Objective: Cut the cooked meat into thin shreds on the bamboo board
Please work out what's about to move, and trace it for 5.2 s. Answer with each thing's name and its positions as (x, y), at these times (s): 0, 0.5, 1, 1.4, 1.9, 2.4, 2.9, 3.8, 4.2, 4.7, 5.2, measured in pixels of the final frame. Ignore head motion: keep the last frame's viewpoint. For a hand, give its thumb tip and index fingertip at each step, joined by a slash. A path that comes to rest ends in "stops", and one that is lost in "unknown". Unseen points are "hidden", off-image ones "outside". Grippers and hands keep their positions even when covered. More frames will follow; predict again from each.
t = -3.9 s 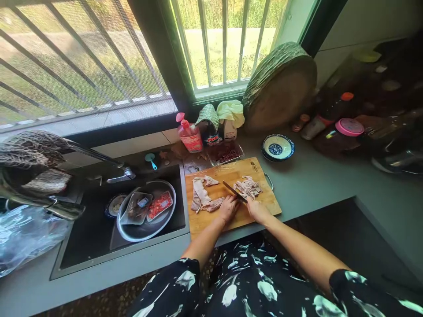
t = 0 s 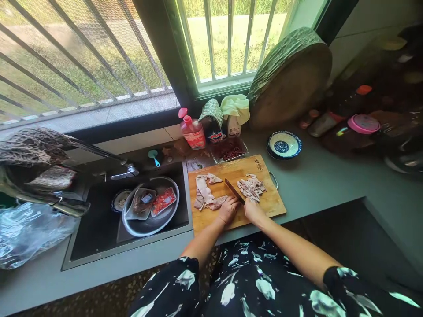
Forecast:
cleaver: (235, 191) (252, 185) (247, 189) (248, 189) (248, 188) (245, 192) (245, 191) (237, 191) (240, 193) (251, 190) (248, 191)
small slice of cooked meat: (237, 201) (237, 187) hidden hidden hidden hidden hidden hidden hidden hidden hidden
short tapered piece of cooked meat: (214, 179) (214, 179) (217, 180) (220, 182) (238, 198) hidden hidden hidden hidden hidden hidden
thick pinkish slab of cooked meat: (216, 203) (216, 203) (216, 203) (216, 203) (216, 203) (230, 200) (238, 200) (218, 204) (224, 202) (237, 205) (237, 203)
left hand: (239, 206)/(241, 205) (235, 187)/(236, 186) (214, 183)/(216, 177) (223, 188)/(221, 185) (239, 206)/(240, 197) (238, 205)/(241, 202) (237, 203)/(236, 194) (212, 188)/(209, 184) (224, 207)/(222, 202) (238, 210)/(239, 203) (236, 200)/(236, 201)
right hand: (248, 210)/(249, 207) (260, 200)/(261, 198) (256, 201)/(259, 200) (257, 202)/(260, 200) (257, 201)/(260, 199) (254, 205)/(256, 202) (254, 205)/(256, 204) (248, 204)/(247, 202) (251, 206)/(250, 202) (261, 204)/(260, 204) (257, 207)/(257, 205)

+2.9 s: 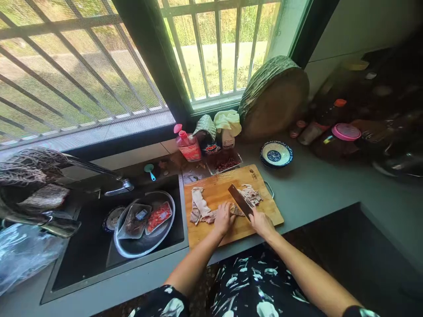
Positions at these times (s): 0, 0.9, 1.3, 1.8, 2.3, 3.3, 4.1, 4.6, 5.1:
cleaver: (241, 201) (234, 202) (237, 203) (247, 200) (244, 201) (239, 212) (231, 203) (228, 198) (232, 207)
thick pinkish slab of cooked meat: (235, 210) (215, 216) (220, 214) (233, 216) (234, 214) (231, 211) stops
left hand: (233, 215)/(232, 205) (208, 200)/(205, 196) (221, 219)/(219, 214) (235, 222)/(236, 214) (233, 211)/(232, 212) (235, 212)/(238, 210) (235, 217)/(237, 213) stops
right hand: (251, 215)/(253, 214) (244, 214)/(244, 212) (248, 216)/(247, 213) (257, 214)/(257, 214) (254, 217)/(253, 215) (251, 227)/(249, 223) (243, 218)/(244, 217) (241, 214)/(241, 211) (247, 225)/(247, 223)

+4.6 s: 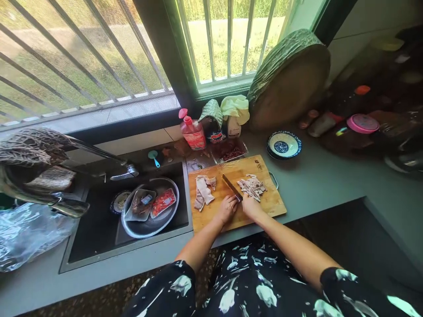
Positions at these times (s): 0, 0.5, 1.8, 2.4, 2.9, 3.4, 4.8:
cleaver: (233, 188) (236, 196) (228, 191) (232, 196) (232, 192) (237, 205) (234, 197)
left hand: (237, 204)/(240, 203) (236, 204)/(238, 202) (234, 207)/(237, 204) (233, 209)/(236, 205) (233, 210)/(236, 205) stops
right hand: (245, 203)/(245, 200) (250, 214)/(250, 212) (241, 205)/(242, 204) (244, 213)/(246, 213) (241, 205)/(243, 204) (247, 219)/(249, 219) (245, 210)/(247, 208)

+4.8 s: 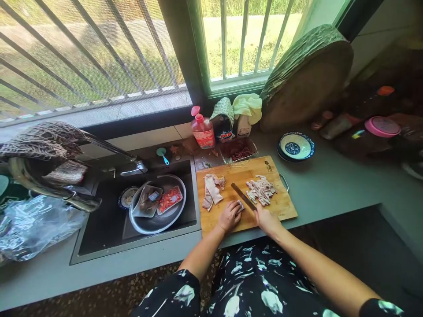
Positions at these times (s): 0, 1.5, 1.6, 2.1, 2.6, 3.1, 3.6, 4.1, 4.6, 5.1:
cleaver: (244, 197) (247, 195) (250, 201) (250, 190) (243, 193) (244, 194) (237, 190) (244, 196) (236, 188) (241, 198)
right hand: (256, 211)/(258, 209) (257, 213)/(259, 212) (261, 218)/(263, 219) (257, 205)/(259, 204) (253, 207)/(254, 205) (254, 208)/(256, 207) (251, 207)/(251, 206) (254, 211)/(256, 210) (249, 205)/(249, 204) (254, 215)/(256, 214)

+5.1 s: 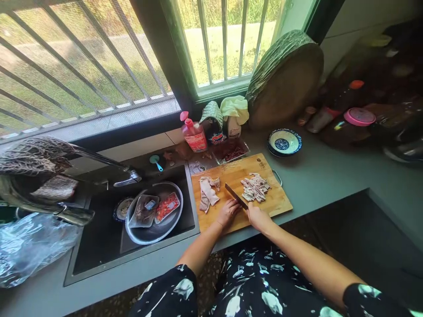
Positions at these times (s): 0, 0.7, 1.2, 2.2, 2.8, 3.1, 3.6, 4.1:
cleaver: (237, 196) (242, 193) (241, 202) (233, 197) (236, 198) (237, 198) (234, 203) (252, 187)
thick pinkish slab of cooked meat: (237, 205) (237, 204) (236, 205) (233, 206) (234, 206) (235, 207) (230, 207) (247, 197)
left hand: (240, 209)/(242, 206) (238, 211)/(240, 206) (238, 209)/(241, 207) (235, 210)/(238, 208) (234, 210)/(238, 208) (233, 213)/(236, 209) (233, 211)/(237, 209) (246, 199)/(247, 199)

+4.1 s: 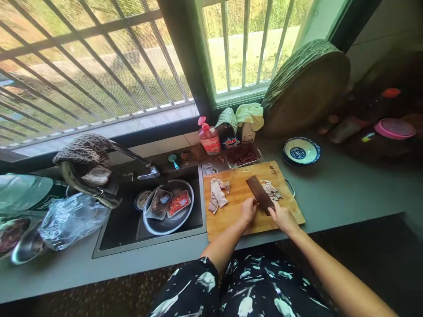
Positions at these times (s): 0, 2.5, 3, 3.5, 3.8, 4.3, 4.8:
cleaver: (260, 194) (259, 200) (260, 200) (252, 215) (254, 213) (233, 214) (215, 217)
long broad strip of cooked meat: (219, 194) hidden (231, 202) (232, 206) (232, 208) (236, 219) (231, 223)
right hand: (269, 209)/(272, 206) (270, 210)/(272, 206) (270, 210)/(273, 207) (267, 223)/(267, 221) (269, 222)/(269, 220) (251, 218)/(251, 215) (235, 220)/(227, 212)

